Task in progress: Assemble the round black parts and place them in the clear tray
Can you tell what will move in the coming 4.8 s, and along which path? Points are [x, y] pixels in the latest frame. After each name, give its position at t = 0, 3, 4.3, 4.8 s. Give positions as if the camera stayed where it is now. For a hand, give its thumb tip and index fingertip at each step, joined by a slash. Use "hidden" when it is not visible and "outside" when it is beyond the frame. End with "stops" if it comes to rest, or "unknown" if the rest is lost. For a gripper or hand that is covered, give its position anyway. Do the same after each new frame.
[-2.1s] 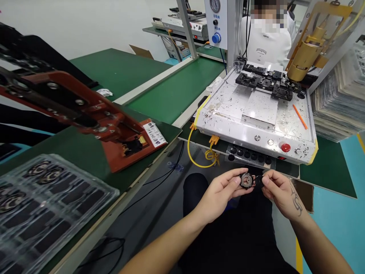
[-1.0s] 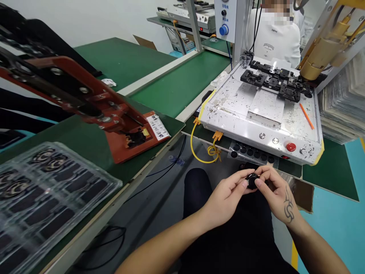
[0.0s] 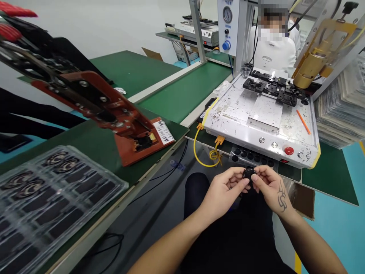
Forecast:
round black housing with metal ring: [67, 164] [98, 144] outside [352, 120]
left hand: [249, 181]/[249, 173] [115, 144]/[109, 142] [292, 110]/[289, 102] [299, 101]/[296, 97]

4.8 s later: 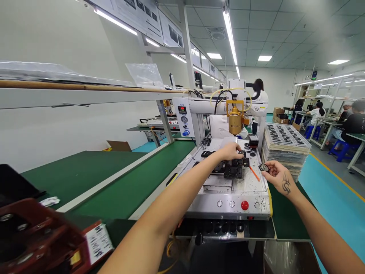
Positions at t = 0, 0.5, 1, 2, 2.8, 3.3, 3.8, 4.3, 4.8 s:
round black housing with metal ring: [242, 155] [226, 157] [208, 175] [190, 254] [192, 252] [206, 258] [208, 262] [208, 267] [210, 269]
round black housing with metal ring: [264, 167] [242, 160] [241, 160] [237, 156] stops
round black cap: hidden hidden hidden hidden hidden [227, 251] [228, 254] [228, 258] [223, 265]
clear tray of black caps: [222, 228] [222, 228] [222, 228] [228, 229] [230, 233] [227, 229] stops
left hand: [244, 157]/[241, 154] [228, 163]/[228, 155] [209, 183]/[210, 171] [189, 270]/[195, 252] [192, 264]/[198, 249] [211, 270]/[209, 249] [203, 260]/[213, 249] [203, 264]/[214, 251] [205, 268]/[215, 253]
right hand: [261, 171]/[263, 166] [241, 164]/[241, 160] [240, 162]/[240, 162] [205, 244]/[199, 243] outside [225, 246]/[231, 249] [229, 247]/[234, 251] [228, 249]/[236, 264] [223, 257]/[230, 270]

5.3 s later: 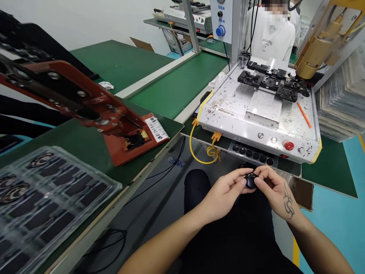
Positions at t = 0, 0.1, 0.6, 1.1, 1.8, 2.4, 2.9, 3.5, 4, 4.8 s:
round black housing with metal ring: [250, 181] [250, 181] [251, 180] [250, 178] [248, 174] [240, 175] outside hidden hidden hidden
round black housing with metal ring: [14, 193] [14, 193] [14, 193] [14, 193] [14, 193] hidden hidden outside [52, 154] [292, 149]
round black cap: [251, 180] [251, 181] [251, 179] [251, 177] [248, 172] [240, 173] outside hidden hidden hidden
left hand: [251, 181]/[255, 171] [252, 181]/[255, 171] [251, 184]/[255, 172] [247, 183]/[251, 161] [249, 180]/[250, 174] [240, 181]/[240, 177] outside outside [58, 153]/[44, 149] [271, 147]/[277, 146]
right hand: [256, 178]/[259, 186] [256, 178]/[258, 185] [256, 179]/[259, 186] [252, 180]/[250, 178] [250, 175]/[250, 173] [242, 178]/[243, 172] [237, 178]/[235, 168] unknown

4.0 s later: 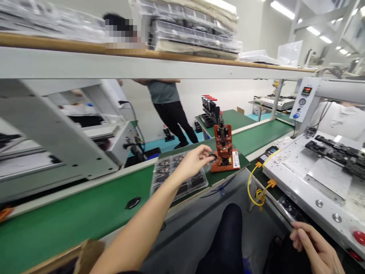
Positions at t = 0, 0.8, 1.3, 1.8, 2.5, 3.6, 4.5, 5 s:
round black housing with metal ring: outside outside hidden hidden outside [318, 221] [310, 242] [316, 234]
round black housing with metal ring: [213, 158] [359, 218] outside outside outside outside stops
left hand: [213, 158]/[210, 154] [334, 211]/[342, 215] outside unknown
right hand: [299, 231]/[291, 228] [332, 221]/[335, 207] outside outside outside outside [322, 250]/[316, 239] outside/[340, 269]

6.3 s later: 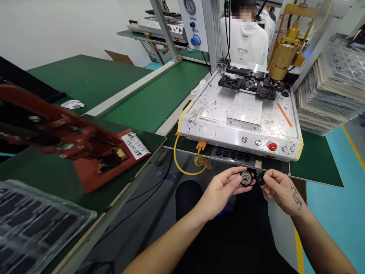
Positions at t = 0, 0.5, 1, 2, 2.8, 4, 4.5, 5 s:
round black housing with metal ring: [246, 178] [247, 180] [247, 183] [245, 179] [241, 181] outside hidden hidden
round black cap: [261, 178] [254, 181] [248, 182] [246, 178] [241, 179] outside hidden hidden
left hand: [243, 176]/[247, 169] [243, 179]/[248, 171] [246, 183]/[250, 172] [243, 185]/[245, 165] [241, 185]/[242, 182] outside outside outside
right hand: [263, 176]/[265, 184] [258, 176]/[261, 185] [253, 179]/[256, 187] [247, 180]/[245, 179] [244, 181]/[243, 179] unknown

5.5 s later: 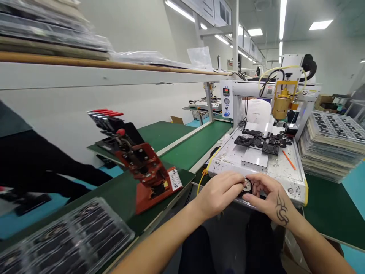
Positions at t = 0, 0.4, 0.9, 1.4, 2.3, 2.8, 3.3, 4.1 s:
round black housing with metal ring: [282, 141] [282, 141] hidden hidden [259, 144] [247, 174] [253, 208] [252, 213]
round black housing with metal ring: [246, 186] [280, 176] [326, 168] [318, 160] [276, 144] stops
left hand: [242, 190]/[246, 193] [272, 180]/[274, 182] [279, 148]/[276, 142] unknown
right hand: [243, 196]/[243, 181] [270, 185]/[271, 174] [314, 174]/[317, 168] [308, 164]/[311, 160] [273, 147]/[275, 147] [296, 169]/[297, 169] [271, 206]/[263, 203] [264, 228]/[259, 228]

